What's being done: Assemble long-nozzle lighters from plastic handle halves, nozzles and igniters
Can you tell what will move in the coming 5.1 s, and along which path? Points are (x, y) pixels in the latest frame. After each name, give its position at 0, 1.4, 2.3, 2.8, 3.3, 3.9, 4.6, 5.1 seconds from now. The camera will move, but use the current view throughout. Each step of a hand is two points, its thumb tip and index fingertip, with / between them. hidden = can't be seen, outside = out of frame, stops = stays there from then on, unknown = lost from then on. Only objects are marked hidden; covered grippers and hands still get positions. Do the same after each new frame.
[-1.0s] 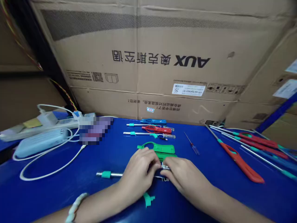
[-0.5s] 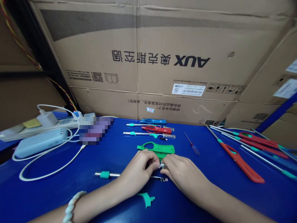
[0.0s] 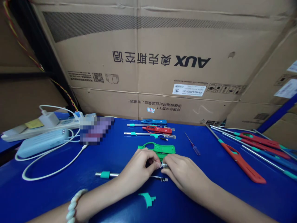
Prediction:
metal nozzle with teal collar, wired igniter and gas tank: (121, 175) (145, 168) (145, 164) (144, 163) stops
green handle half, hollow shell: (162, 158) (163, 166) (164, 165) (164, 166) (164, 167) stops
left hand: (159, 163)/(159, 168) (144, 168)/(145, 171) (143, 161)/(146, 166) (141, 160)/(144, 166) (140, 159)/(144, 166) (141, 160)/(144, 166) (140, 158)/(143, 164) (141, 158)/(141, 165)
right hand: (163, 169)/(166, 170) (170, 165)/(174, 168) (174, 163)/(171, 164) (176, 164)/(171, 165) (176, 166)/(172, 167) (175, 168)/(174, 170) stops

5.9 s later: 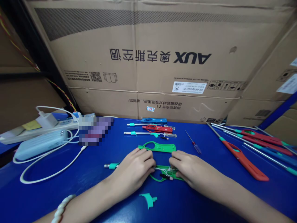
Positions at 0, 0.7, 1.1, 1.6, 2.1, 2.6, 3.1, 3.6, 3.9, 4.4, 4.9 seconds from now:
right hand: (179, 170)/(173, 171) (184, 171)/(169, 172) (176, 169)/(167, 174) (177, 170)/(164, 175) (176, 169)/(162, 174) (176, 169)/(158, 172) (177, 169)/(156, 171) (177, 169)/(156, 170) (177, 171)/(157, 171) (179, 172)/(165, 171) (178, 169)/(169, 174)

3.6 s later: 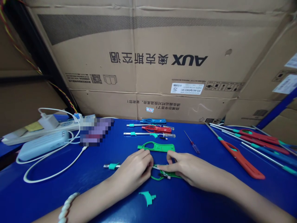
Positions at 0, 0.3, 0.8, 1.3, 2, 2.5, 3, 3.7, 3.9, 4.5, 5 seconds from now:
metal nozzle with teal collar, wired igniter and gas tank: (138, 167) (138, 167) (137, 167) (138, 167) (138, 167) (138, 166) (138, 166) (143, 160) (143, 159) (141, 162) (140, 163)
green handle half, hollow shell: (166, 173) (166, 172) (166, 171) (165, 171) (165, 171) (165, 172) (165, 172) (164, 163) (164, 162) (164, 166) (163, 166)
left hand: (148, 165)/(150, 170) (148, 165)/(151, 170) (148, 164)/(155, 168) (149, 166)/(151, 170) (151, 164)/(152, 169) (149, 164)/(153, 169) (149, 163)/(152, 169) (143, 157)/(146, 162) (141, 156)/(142, 163) (143, 160)/(143, 168) (142, 162)/(143, 169)
right hand: (175, 168)/(155, 168) (175, 170)/(156, 170) (177, 170)/(164, 170) (176, 167)/(167, 173) (179, 170)/(166, 172) (180, 170)/(165, 171) (177, 168)/(160, 169) (178, 163)/(162, 160) (176, 160)/(168, 164) (172, 164)/(173, 170) (171, 173)/(171, 174)

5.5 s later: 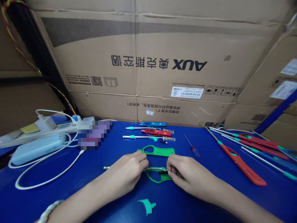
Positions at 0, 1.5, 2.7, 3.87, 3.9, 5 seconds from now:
teal plastic trigger: (148, 206) (150, 204) (156, 172) (158, 172) (158, 172) (159, 168)
left hand: (141, 167)/(144, 174) (156, 213)/(152, 209) (155, 171)/(158, 174) (156, 168)/(159, 172) (156, 168)/(159, 172) (156, 163)/(162, 167)

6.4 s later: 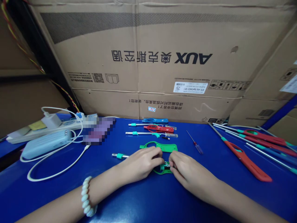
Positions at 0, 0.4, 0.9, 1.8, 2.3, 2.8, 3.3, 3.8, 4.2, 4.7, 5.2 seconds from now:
left hand: (158, 160)/(163, 164) (162, 163)/(161, 164) (162, 164)/(160, 165) (161, 164)/(159, 165) (161, 164)/(158, 165) (161, 164)/(159, 167) (162, 164)/(159, 166) (161, 164)/(159, 165) (161, 164)/(159, 165) (162, 164)/(158, 166) (163, 165)/(158, 168)
right hand: (173, 165)/(172, 170) (174, 165)/(173, 169) (174, 165)/(173, 170) (174, 167)/(173, 169) (173, 166)/(172, 168) (173, 167)/(171, 168) (173, 165)/(170, 167) (171, 166)/(169, 166) (171, 167)/(167, 164) stops

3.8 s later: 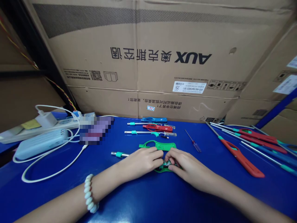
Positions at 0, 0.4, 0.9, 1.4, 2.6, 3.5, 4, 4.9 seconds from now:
green handle half, hollow shell: (165, 168) (165, 168) (166, 167) (166, 168) (166, 167) (166, 161) (168, 161) (169, 160)
right hand: (170, 165)/(169, 165) (171, 166)/(166, 162) (172, 166)/(168, 162) (171, 167)/(167, 162) (168, 170)/(173, 169) (183, 169)/(171, 170) (182, 164)/(171, 167) (180, 156)/(170, 160)

